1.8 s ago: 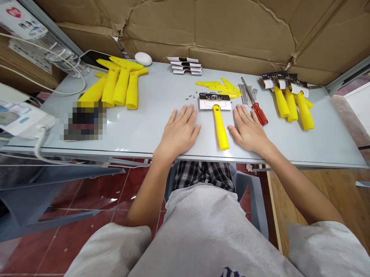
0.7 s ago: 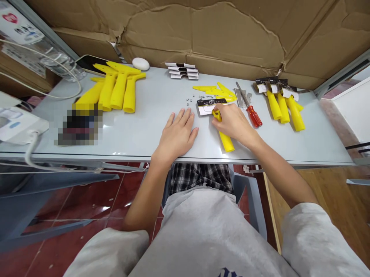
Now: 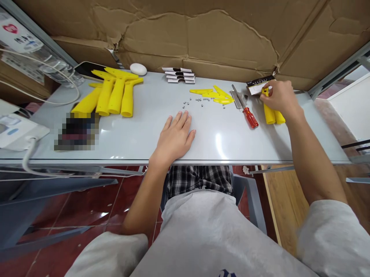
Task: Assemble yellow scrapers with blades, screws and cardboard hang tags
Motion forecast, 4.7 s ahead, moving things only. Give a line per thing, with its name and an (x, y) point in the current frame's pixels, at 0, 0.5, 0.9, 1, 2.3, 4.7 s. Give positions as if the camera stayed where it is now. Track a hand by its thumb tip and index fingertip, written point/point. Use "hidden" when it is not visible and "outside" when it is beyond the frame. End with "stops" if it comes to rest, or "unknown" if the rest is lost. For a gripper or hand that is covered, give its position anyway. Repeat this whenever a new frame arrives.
yellow T-shaped scraper handle: (118, 91) (118, 91) (118, 91) (118, 91) (118, 91) (151, 90)
right hand: (264, 96)/(263, 89) (270, 99)/(269, 92) (266, 97)/(265, 92) (264, 97)/(265, 92) (214, 136)/(219, 119) unknown

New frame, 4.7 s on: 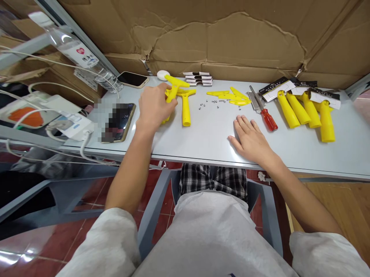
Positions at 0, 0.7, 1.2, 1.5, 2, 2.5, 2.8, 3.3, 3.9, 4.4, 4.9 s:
yellow T-shaped scraper handle: (172, 93) (218, 135) (223, 132) stops
red-handled screwdriver: (264, 112) (264, 112) (264, 112) (264, 112) (264, 112) (264, 112) (264, 112) (269, 105) (262, 103) (252, 103) (242, 116)
thin metal scraper blade: (254, 101) (254, 101) (254, 101) (254, 101) (254, 101) (254, 101) (254, 101) (254, 101) (252, 100) (241, 103) (224, 98)
left hand: (180, 90)/(171, 87) (220, 137)/(223, 130) (228, 131)/(226, 124) (213, 129)/(215, 120) (206, 132)/(205, 121) (205, 131)/(205, 122) (205, 132)/(205, 123) (206, 132)/(207, 123) (207, 133)/(207, 123) (207, 133)/(206, 123) (210, 107)/(218, 99)

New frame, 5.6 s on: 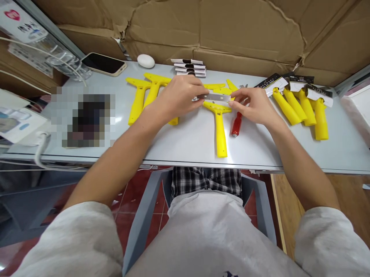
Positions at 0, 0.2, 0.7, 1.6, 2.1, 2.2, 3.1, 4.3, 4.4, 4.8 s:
red-handled screwdriver: (239, 115) (242, 113) (257, 99) (253, 97) stops
thin metal scraper blade: (217, 98) (213, 92) (214, 96) (217, 104) (218, 99) (218, 99) (222, 106) (219, 101) (219, 101) (219, 106)
left hand: (202, 99)/(208, 97) (198, 94)/(204, 94) (199, 97)/(206, 96) (205, 106)/(210, 107) (208, 99)/(209, 96) (208, 99)/(209, 96) (225, 115)/(229, 102) (206, 102)/(213, 99) (206, 102)/(213, 99) (205, 107)/(209, 108)
right hand: (226, 102)/(230, 101) (234, 117)/(241, 108) (255, 98)/(259, 98) (219, 106)/(222, 101) (224, 93)/(226, 95) (222, 94)/(226, 95) (213, 100)/(216, 98) (224, 107)/(228, 103) (225, 107)/(228, 103) (227, 109)/(228, 106)

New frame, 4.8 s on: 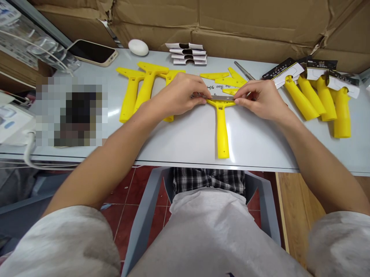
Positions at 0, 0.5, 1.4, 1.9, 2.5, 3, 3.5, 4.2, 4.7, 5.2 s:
flat yellow blade cover plate: (236, 76) (236, 76) (236, 76) (236, 76) (236, 76) (236, 76) (236, 76) (236, 76) (239, 73) (243, 53)
left hand: (206, 100)/(211, 101) (205, 101)/(211, 101) (205, 100)/(213, 101) (204, 100)/(210, 101) (206, 100)/(211, 98) (206, 100)/(210, 98) (203, 88)/(208, 83) (204, 134)/(205, 122) (204, 134)/(208, 124) (197, 119)/(206, 117)
right hand: (230, 102)/(232, 99) (227, 106)/(232, 99) (228, 109)/(231, 101) (228, 108)/(231, 103) (228, 107)/(231, 101) (230, 106)/(231, 101) (244, 87)/(245, 79) (243, 85)/(237, 81) (238, 80)/(240, 72) (231, 63)/(239, 61)

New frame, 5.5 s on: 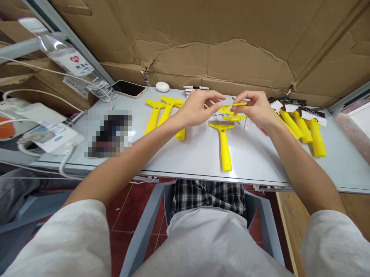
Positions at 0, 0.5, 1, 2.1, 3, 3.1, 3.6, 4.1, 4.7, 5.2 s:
flat yellow blade cover plate: (234, 105) (225, 113) (224, 113) (220, 120) (221, 123) stops
left hand: (221, 106)/(225, 102) (220, 117)/(221, 108) (217, 116)/(213, 111) (207, 118)/(211, 118) (208, 121)/(211, 121) (207, 121)/(210, 122) (207, 122)/(210, 122) (207, 122)/(210, 123) (209, 125)/(212, 122) (210, 124)/(211, 124)
right hand: (227, 110)/(234, 105) (226, 121)/(230, 117) (231, 121)/(232, 112) (232, 123)/(233, 123) (232, 124)/(233, 124) (233, 124)/(232, 125) (232, 125)/(233, 125) (233, 125)/(232, 125) (236, 124)/(229, 123) (236, 123)/(230, 123)

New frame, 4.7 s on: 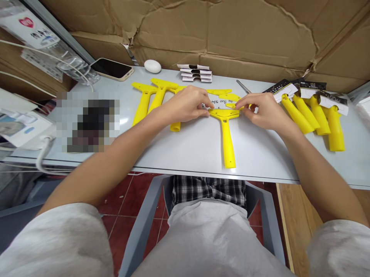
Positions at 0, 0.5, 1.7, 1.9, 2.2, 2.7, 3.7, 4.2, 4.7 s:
left hand: (210, 113)/(213, 110) (211, 112)/(212, 113) (211, 113)/(213, 113) (213, 111)/(216, 110) (213, 117)/(216, 112) (209, 139)/(207, 125) stops
right hand: (241, 112)/(234, 111) (242, 112)/(234, 112) (248, 106)/(234, 108) (247, 104)/(235, 106) (246, 104)/(235, 104) (243, 135)/(240, 119) (236, 140)/(238, 125) stops

